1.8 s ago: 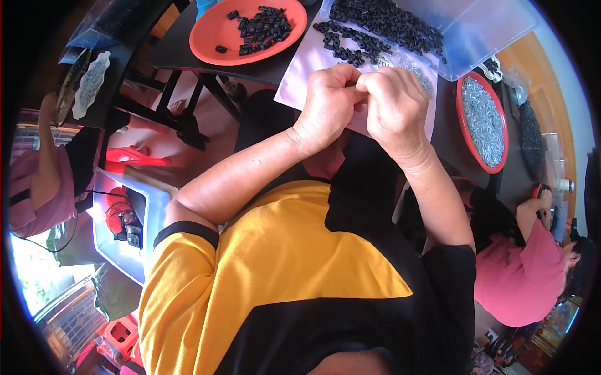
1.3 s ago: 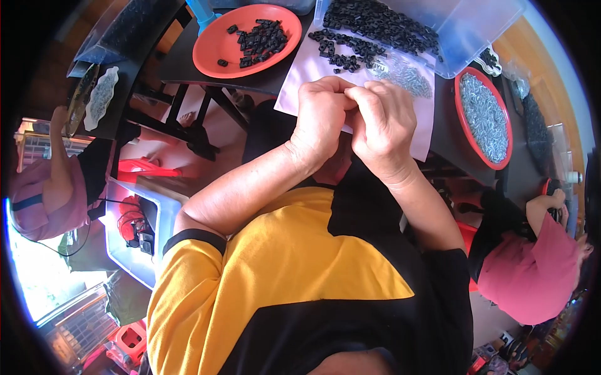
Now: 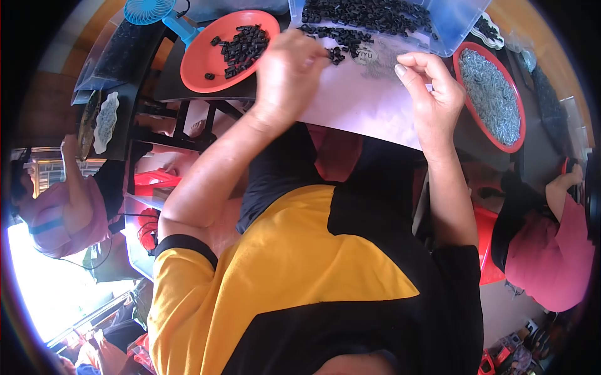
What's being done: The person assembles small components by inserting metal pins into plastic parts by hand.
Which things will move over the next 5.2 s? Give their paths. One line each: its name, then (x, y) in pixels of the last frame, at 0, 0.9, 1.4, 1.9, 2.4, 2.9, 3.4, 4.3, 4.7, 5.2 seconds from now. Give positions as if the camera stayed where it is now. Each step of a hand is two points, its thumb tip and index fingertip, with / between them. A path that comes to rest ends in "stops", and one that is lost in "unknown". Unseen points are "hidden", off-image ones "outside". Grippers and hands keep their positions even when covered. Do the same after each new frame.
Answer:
small black plastic part: hidden hidden hidden hidden hidden hidden (370, 79) (331, 77) (319, 35) (311, 31)
thin metal pin: hidden (386, 64) (376, 70) (387, 67) (388, 68) (388, 67) (373, 77) hidden hidden hidden
left hand: (323, 61)/(320, 55) (361, 74)/(359, 67) (370, 63)/(372, 71) (358, 48)/(360, 38) (363, 53)/(363, 44) (356, 49)/(362, 42) (365, 78)/(368, 77) (327, 76)/(332, 79) (309, 35)/(321, 38) (304, 33)/(316, 34)
right hand: (400, 68)/(403, 60) (393, 70)/(392, 61) (379, 73)/(379, 64) (389, 73)/(395, 67) (389, 73)/(394, 67) (391, 71)/(394, 68) (378, 81)/(377, 74) (354, 60)/(351, 55) (358, 68)/(350, 61) (339, 66)/(335, 59)

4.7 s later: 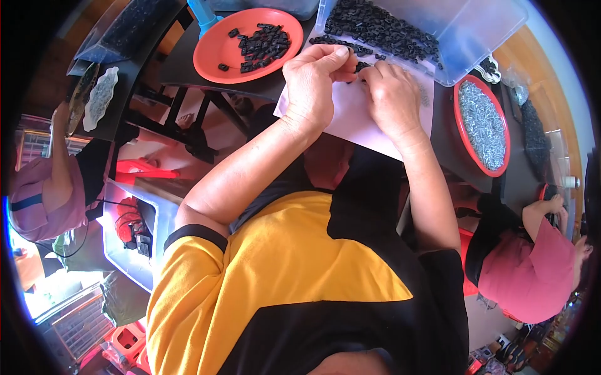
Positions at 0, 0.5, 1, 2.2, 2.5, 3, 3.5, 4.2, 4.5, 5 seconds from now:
small black plastic part: (348, 50) (343, 45) hidden hidden hidden hidden hidden hidden (358, 90) (364, 95)
left hand: (340, 48)/(349, 53) (336, 44)/(346, 48) (336, 51)/(343, 56) (360, 94)/(358, 90) (361, 98)/(357, 91) (356, 91)/(354, 85) (359, 95)/(357, 91) (354, 94)/(352, 91) (354, 94)/(356, 93) (360, 96)/(362, 97)
right hand: (372, 86)/(366, 79) (362, 82)/(360, 75) (335, 102)/(329, 96) (374, 89)/(368, 80) (371, 85)/(365, 76) (370, 78)/(363, 70) (373, 82)/(366, 73) (375, 83)/(368, 71) (382, 94)/(382, 79) (377, 94)/(376, 78)

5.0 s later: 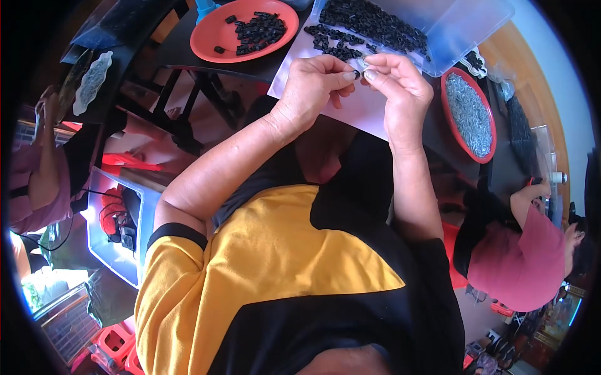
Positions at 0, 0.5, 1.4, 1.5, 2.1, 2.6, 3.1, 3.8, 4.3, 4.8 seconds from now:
left hand: (353, 75)/(354, 77) (355, 75)/(356, 76) (356, 78)/(358, 78) (357, 78)/(357, 80) (356, 81)/(357, 81) (356, 81)/(355, 82) (347, 76)/(349, 78) (342, 85)/(345, 84) (346, 83)/(349, 88) (347, 87)/(348, 91)
right hand: (369, 73)/(369, 59) (368, 72)/(364, 55) (376, 71)/(359, 62) (375, 71)/(359, 62) (369, 74)/(361, 68) (361, 73)/(353, 66) (346, 77)/(341, 62) (349, 86)/(344, 74) (367, 77)/(356, 70) (365, 84)/(361, 78)

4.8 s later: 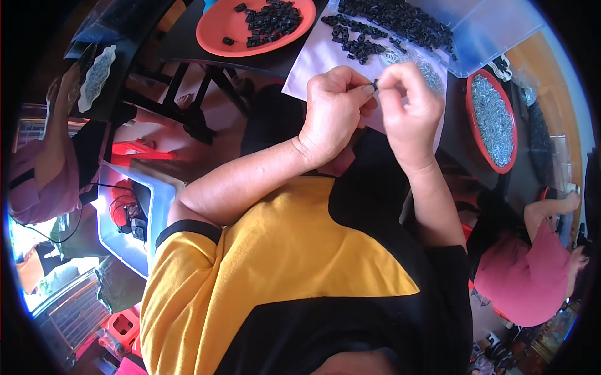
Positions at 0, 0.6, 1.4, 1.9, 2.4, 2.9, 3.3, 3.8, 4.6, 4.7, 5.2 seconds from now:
small black plastic part: (375, 85) hidden hidden hidden (382, 84) (379, 77) (382, 86) (382, 89) (392, 81) (394, 80) (399, 76)
left hand: (370, 89)/(370, 93) (364, 91)/(368, 95) (356, 95)/(372, 94) (372, 88)/(374, 88) (380, 84)/(383, 87) (372, 89)/(379, 86) (380, 87)/(382, 91) (379, 90)/(381, 94) (368, 98)/(381, 96) (367, 99)/(378, 100) (375, 80)/(372, 76)
right hand: (390, 88)/(386, 82) (374, 102)/(362, 88) (366, 98)/(366, 87) (383, 95)/(378, 81) (390, 89)/(394, 74) (380, 87)/(380, 79) (401, 93)/(393, 82) (402, 87)/(392, 81) (376, 107)/(380, 92) (372, 108)/(377, 95) (409, 81)/(403, 64)

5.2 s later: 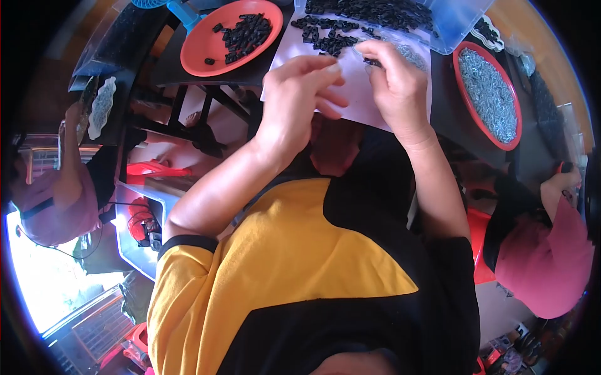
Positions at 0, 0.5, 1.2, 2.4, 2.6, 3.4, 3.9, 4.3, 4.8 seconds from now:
small black plastic part: (373, 63) (366, 73) (366, 73) (366, 73) (366, 73) (360, 71) (336, 83) (337, 65) (337, 69)
left hand: (336, 71)/(338, 68) (278, 138)/(259, 121) (273, 143)/(246, 118) (300, 149)/(270, 112) (300, 146)/(268, 109) (294, 147)/(273, 108) (309, 79)/(315, 81) (336, 68)/(339, 72) (331, 72)/(338, 70)
right hand: (377, 65)/(363, 49) (389, 59)/(386, 53) (384, 61)/(382, 57) (369, 68)/(359, 59) (365, 75)/(362, 61) (356, 73)/(359, 62) (336, 86)/(336, 67) (379, 71)/(376, 64) (378, 75)/(374, 68)

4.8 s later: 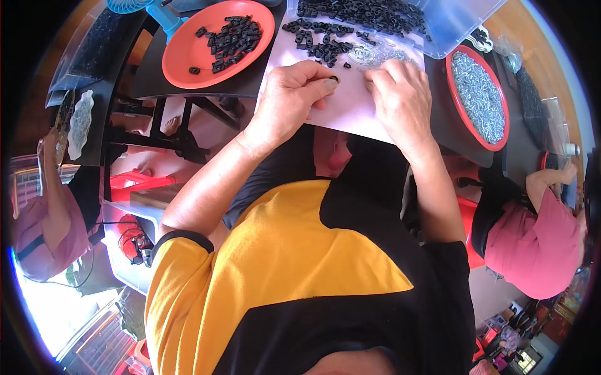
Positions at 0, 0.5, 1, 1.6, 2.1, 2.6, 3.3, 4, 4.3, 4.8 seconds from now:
small black plastic part: (334, 79) (337, 83) (346, 81) (339, 82) (334, 83) (329, 86) (300, 46) (270, 34) hidden hidden
left hand: (331, 84)/(337, 81) (334, 91)/(337, 87) (346, 89)/(346, 84) (349, 93)/(349, 93) (330, 87)/(334, 87) (322, 90)/(326, 91) (292, 48)/(302, 52) (260, 41)/(265, 40) (284, 33)/(288, 37) (275, 47)/(278, 49)
right hand: (376, 85)/(373, 78) (379, 84)/(374, 81) (375, 85)/(371, 79) (359, 99)/(348, 87) (401, 74)/(395, 64) (340, 62)/(336, 60) (345, 63)/(342, 62) (308, 58)/(298, 54) (295, 87)/(288, 76) (282, 105)/(268, 98)

